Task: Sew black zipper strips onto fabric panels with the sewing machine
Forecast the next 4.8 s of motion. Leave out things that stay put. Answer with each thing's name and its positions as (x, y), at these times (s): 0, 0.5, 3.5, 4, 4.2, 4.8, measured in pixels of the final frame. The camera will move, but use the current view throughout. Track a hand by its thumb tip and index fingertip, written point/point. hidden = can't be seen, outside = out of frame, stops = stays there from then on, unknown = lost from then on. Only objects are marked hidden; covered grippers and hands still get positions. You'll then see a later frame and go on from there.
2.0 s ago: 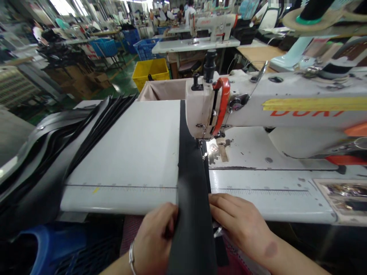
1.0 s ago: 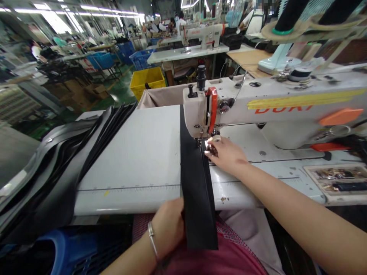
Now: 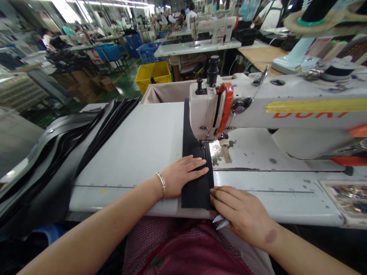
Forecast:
black fabric panel with zipper: (196, 155) (195, 149) (188, 141) stops
black zipper strip: hidden hidden outside outside outside (256, 209)
metal thread snips: (221, 222) (218, 203) hidden hidden hidden (238, 204)
left hand: (186, 187)/(209, 171) (201, 189)/(209, 175) unknown
right hand: (222, 210)/(209, 200) (222, 194)/(209, 188) outside outside outside (255, 199)/(239, 183)

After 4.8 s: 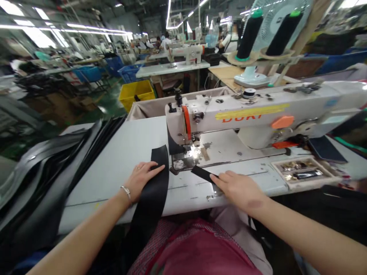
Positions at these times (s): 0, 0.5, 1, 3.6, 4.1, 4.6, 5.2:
black fabric panel with zipper: (173, 145) (173, 145) (173, 145) hidden hidden (164, 134) (120, 165)
black fabric panel: (152, 199) (153, 198) (181, 195) (175, 187) (175, 187) (175, 187) (187, 208)
black zipper strip: (229, 191) (220, 198) (208, 195) (207, 187) (207, 186) (206, 186) (210, 189)
metal thread snips: (217, 191) (203, 181) (196, 168) hidden hidden (196, 151) (207, 182)
left hand: (152, 177)/(165, 166) (159, 165)/(167, 157) (182, 179)/(192, 167) unknown
right hand: (228, 184)/(215, 174) (204, 173)/(192, 171) (195, 167)/(189, 159) (192, 148)/(194, 147) (192, 148)/(193, 147) (195, 154)/(197, 150) (213, 182)/(206, 180)

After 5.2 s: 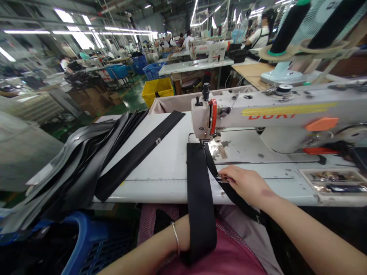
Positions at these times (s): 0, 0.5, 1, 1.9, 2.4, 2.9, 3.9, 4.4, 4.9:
black fabric panel: (200, 200) (202, 207) (199, 199) (199, 183) (199, 176) (199, 174) (198, 179) stops
black zipper strip: (225, 186) (217, 207) (215, 195) (213, 184) (212, 177) (211, 174) (210, 179) (212, 184) (211, 182)
metal thread snips: (222, 179) (224, 199) (226, 229) (228, 230) (230, 230) (225, 221) (225, 219) (212, 167) (216, 186)
right hand: (229, 179)/(221, 176) (236, 251)/(230, 266) (225, 212)/(210, 202) (230, 224)/(215, 215) (227, 215)/(215, 209) (228, 206)/(213, 201) (224, 204)/(210, 199) (214, 166)/(215, 165) (211, 150)/(212, 146)

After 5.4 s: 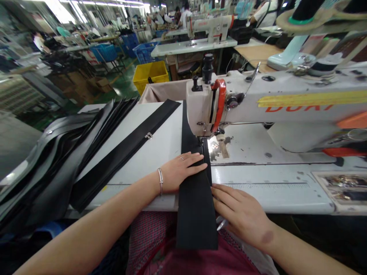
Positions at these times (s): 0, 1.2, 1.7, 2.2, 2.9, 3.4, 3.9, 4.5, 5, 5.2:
black fabric panel with zipper: (127, 150) (127, 150) (127, 150) (127, 150) (127, 150) (164, 174) (218, 181) (225, 177) (223, 187) (226, 188)
black fabric panel: (196, 180) (192, 146) (189, 135) (187, 130) (188, 131) (185, 126) stops
black zipper strip: (210, 180) (206, 153) (202, 145) hidden hidden hidden hidden hidden hidden hidden
black fabric panel: hidden hidden hidden hidden hidden hidden hidden (124, 187) (149, 195) (151, 191)
metal thread snips: (221, 223) (215, 189) (212, 166) (208, 153) (188, 187) (165, 226) (197, 212) (231, 198) (212, 172) (212, 165)
left hand: (187, 182)/(208, 167) (200, 182)/(207, 170) (201, 166)/(205, 157) (200, 155)/(202, 151) (195, 156)/(199, 147) (167, 165)/(167, 156) unknown
right hand: (226, 211)/(207, 199) (217, 182)/(206, 176) (210, 161)/(205, 156) (210, 152)/(205, 145) (210, 153)/(205, 144) (168, 216)/(159, 198) (211, 179)/(215, 159) (218, 196)/(214, 178) (212, 169)/(206, 156) (211, 163)/(204, 152)

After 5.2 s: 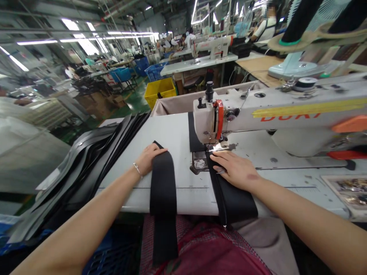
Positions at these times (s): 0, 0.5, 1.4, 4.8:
black fabric panel with zipper: (234, 192) (237, 194) (235, 192) (235, 210)
black fabric panel: (164, 195) (206, 193) (205, 193) (204, 212)
metal thread snips: (219, 170) (223, 172) (221, 170) outside
left hand: (163, 158)/(170, 150) (201, 176)/(215, 167) (200, 173)/(214, 165) (187, 200)/(186, 186)
right hand: (218, 168)/(211, 158) (220, 168)/(213, 160) (220, 164)/(213, 158) outside/(225, 262)

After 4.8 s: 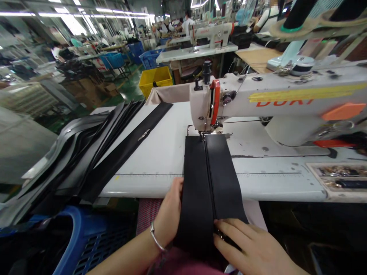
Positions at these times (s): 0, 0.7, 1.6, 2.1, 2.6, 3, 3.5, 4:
black fabric panel with zipper: (225, 191) (224, 177) (220, 160) (220, 158) (224, 171) (225, 176) stops
black fabric panel: (196, 195) (198, 180) (196, 165) (195, 163) (196, 171) (197, 173) (197, 173) (198, 176)
metal thread snips: (231, 268) (226, 242) (222, 204) (220, 200) (214, 152) (214, 153) (214, 154) (214, 156)
left hand: (181, 184)/(180, 172) (190, 198)/(210, 175) (195, 173)/(209, 156) (197, 170)/(208, 152) (194, 174)/(210, 161) (195, 172)/(211, 161) (196, 173)/(211, 162) (195, 175)/(209, 157)
right hand: (232, 250)/(213, 237) (224, 224)/(211, 220) (216, 198)/(210, 190) (214, 192)/(209, 185) (216, 151)/(213, 149) (210, 143)/(215, 144) (209, 132)/(210, 133) (212, 154)/(207, 151)

